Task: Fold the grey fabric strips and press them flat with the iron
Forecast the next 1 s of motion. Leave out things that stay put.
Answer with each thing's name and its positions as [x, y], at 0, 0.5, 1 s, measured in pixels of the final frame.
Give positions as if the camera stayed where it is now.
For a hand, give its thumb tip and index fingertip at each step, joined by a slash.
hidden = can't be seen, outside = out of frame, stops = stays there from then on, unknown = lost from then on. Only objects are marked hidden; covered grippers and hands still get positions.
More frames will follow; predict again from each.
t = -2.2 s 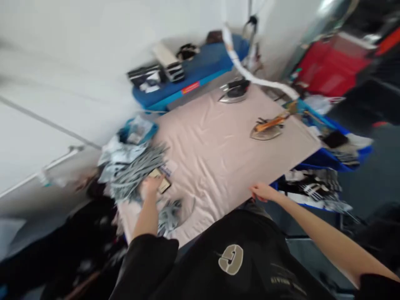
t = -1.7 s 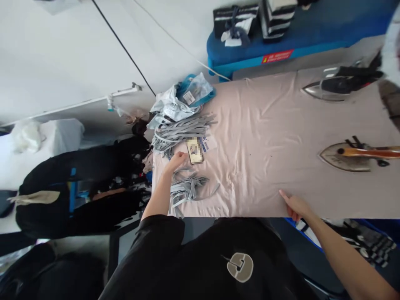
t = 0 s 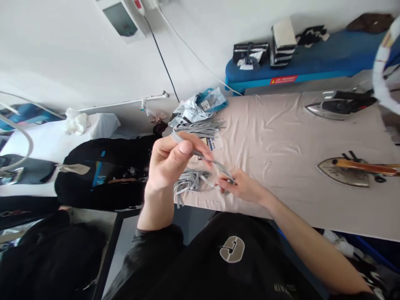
grey fabric strip: [214, 163] [254, 179] [263, 174]
left hand: [191, 145]/[205, 155] [219, 170]/[221, 174] [228, 196]/[227, 197]
right hand: [216, 183]/[220, 191] [295, 178]/[288, 186] [286, 192]/[285, 191]

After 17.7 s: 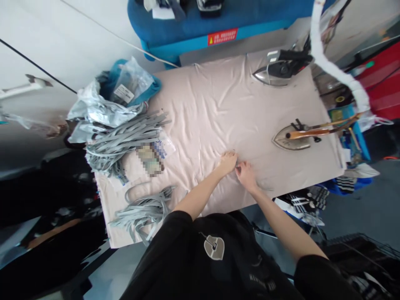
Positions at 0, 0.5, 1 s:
grey fabric strip: [238, 167] [230, 162] [218, 165]
left hand: [236, 163]/[240, 161] [225, 159]/[219, 159] [154, 167]/[153, 166]
right hand: [234, 168]/[236, 165] [261, 173]/[264, 181] [248, 153]/[251, 158]

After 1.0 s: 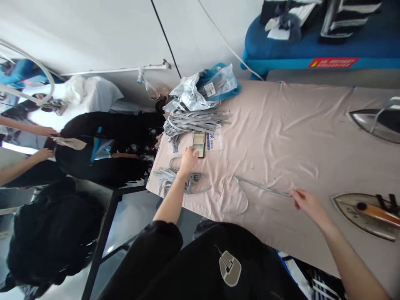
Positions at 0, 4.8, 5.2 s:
right hand: [289, 192]/[290, 198] [271, 205]/[275, 226] [271, 205]/[275, 226]

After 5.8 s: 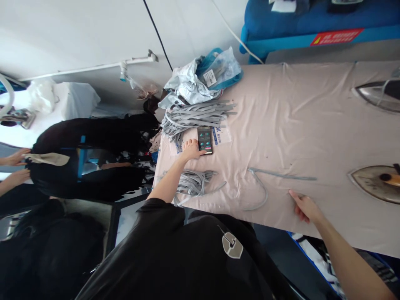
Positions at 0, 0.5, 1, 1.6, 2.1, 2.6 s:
black smartphone: [205, 140] [205, 140] [206, 142] [222, 168] [219, 280] [218, 282]
left hand: [205, 152]/[198, 144] [213, 137]/[201, 128] [211, 137]/[201, 128] [228, 163]/[217, 144] [213, 292]/[216, 278] [206, 299]/[214, 282]
right hand: [288, 191]/[297, 211] [288, 191]/[296, 210] [288, 191]/[295, 210] [259, 208]/[254, 190] [228, 289]/[222, 270] outside

